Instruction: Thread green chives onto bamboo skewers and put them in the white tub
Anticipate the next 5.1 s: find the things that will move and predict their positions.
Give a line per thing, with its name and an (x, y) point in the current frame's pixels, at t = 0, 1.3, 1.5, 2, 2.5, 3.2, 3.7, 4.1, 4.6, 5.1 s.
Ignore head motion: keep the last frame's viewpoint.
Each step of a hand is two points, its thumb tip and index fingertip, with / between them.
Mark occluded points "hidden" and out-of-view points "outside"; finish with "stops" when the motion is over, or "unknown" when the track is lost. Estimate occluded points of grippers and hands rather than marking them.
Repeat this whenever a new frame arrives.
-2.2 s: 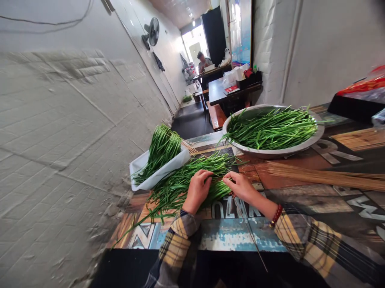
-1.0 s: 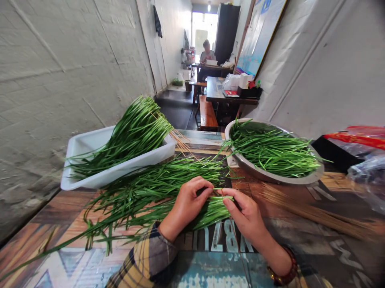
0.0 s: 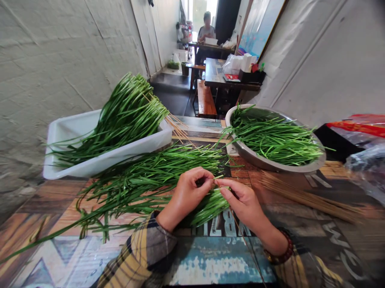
left hand: (212, 179)/(215, 183) (215, 180)/(217, 184) (215, 180)/(218, 184) (213, 180)/(216, 183) (214, 182)/(217, 187) (214, 184)/(221, 188) (199, 172)/(201, 173) (201, 171)/(202, 173) (204, 173)/(208, 173) (208, 176)/(212, 177)

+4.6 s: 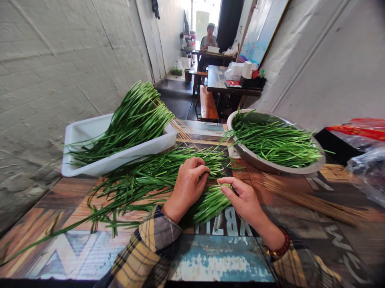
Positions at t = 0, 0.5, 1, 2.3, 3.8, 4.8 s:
left hand: (207, 173)/(211, 173) (211, 177)/(215, 177) (213, 177)/(215, 183) (214, 179)/(217, 183) (214, 181)/(216, 183) (218, 182)/(218, 190)
right hand: (223, 188)/(218, 183) (224, 188)/(218, 183) (224, 189)/(216, 184) (223, 187)/(218, 183) (224, 187)/(220, 176) (232, 180)/(224, 179)

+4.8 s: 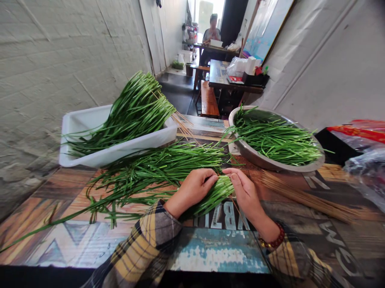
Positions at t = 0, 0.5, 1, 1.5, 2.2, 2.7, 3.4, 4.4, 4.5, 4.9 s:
left hand: (218, 177)/(217, 185) (220, 181)/(218, 190) (207, 171)/(210, 171) (208, 172)/(206, 177) (214, 173)/(216, 176) stops
right hand: (232, 175)/(224, 174) (227, 178)/(224, 185) (225, 178)/(220, 180) (224, 179)/(221, 183) (223, 181)/(217, 177) (223, 181)/(216, 177) (223, 181)/(216, 177) (222, 181)/(218, 172) stops

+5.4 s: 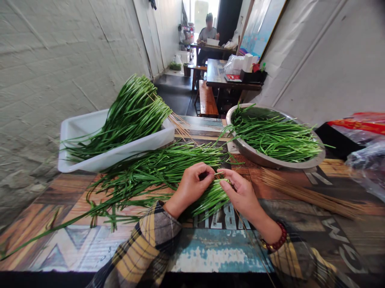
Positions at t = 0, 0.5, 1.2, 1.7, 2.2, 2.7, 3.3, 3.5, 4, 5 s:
left hand: (213, 175)/(215, 179) (214, 175)/(216, 180) (213, 175)/(215, 180) (213, 176)/(215, 181) (214, 176)/(217, 182) (202, 167)/(207, 167) (204, 170)/(204, 176) (206, 171)/(208, 173) (211, 173)/(214, 175) (214, 175)/(215, 179)
right hand: (221, 182)/(217, 172) (221, 182)/(217, 173) (221, 183)/(217, 171) (221, 182)/(217, 173) (221, 181)/(218, 176) (220, 180)/(217, 179) (219, 182)/(216, 181) (220, 181)/(217, 179) (221, 179)/(216, 176) (221, 180)/(216, 176)

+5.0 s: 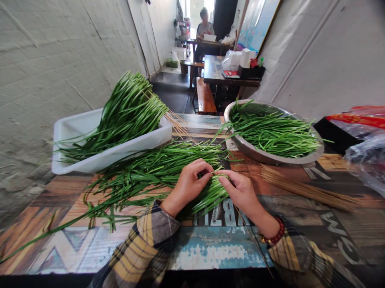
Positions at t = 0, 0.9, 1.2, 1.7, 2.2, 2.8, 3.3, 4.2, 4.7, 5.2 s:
left hand: (212, 173)/(214, 177) (212, 175)/(216, 178) (209, 171)/(215, 174) (204, 171)/(205, 171) (205, 171)/(212, 166) (210, 173)/(214, 174) (210, 174)/(216, 174) (210, 174)/(217, 175) (212, 175)/(216, 177) (211, 176)/(217, 178)

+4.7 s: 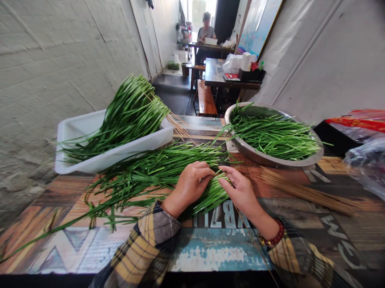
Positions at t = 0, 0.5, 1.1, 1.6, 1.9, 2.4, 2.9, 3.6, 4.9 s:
bunch of threaded green chives: (211, 194) (211, 195) (211, 196) (221, 191) (210, 188) (210, 188) (205, 195) (209, 192) (211, 189)
bamboo skewer: (246, 219) (248, 219) (246, 214) (249, 186) (238, 175) (235, 173) (236, 181) (239, 178) (236, 177)
left hand: (212, 177)/(216, 178) (212, 178)/(218, 180) (220, 176)/(215, 181) (236, 169)/(222, 173) (227, 159)/(214, 162) (231, 173)/(232, 161) (224, 174)/(227, 174) (217, 173)/(218, 173) (206, 163)/(210, 162)
right hand: (220, 179)/(218, 170) (220, 179)/(220, 174) (223, 175)/(219, 172) (245, 167)/(232, 168) (233, 176)/(230, 184) (233, 177)/(228, 181) (234, 179)/(231, 187) (236, 180)/(233, 187) (233, 178)/(229, 184)

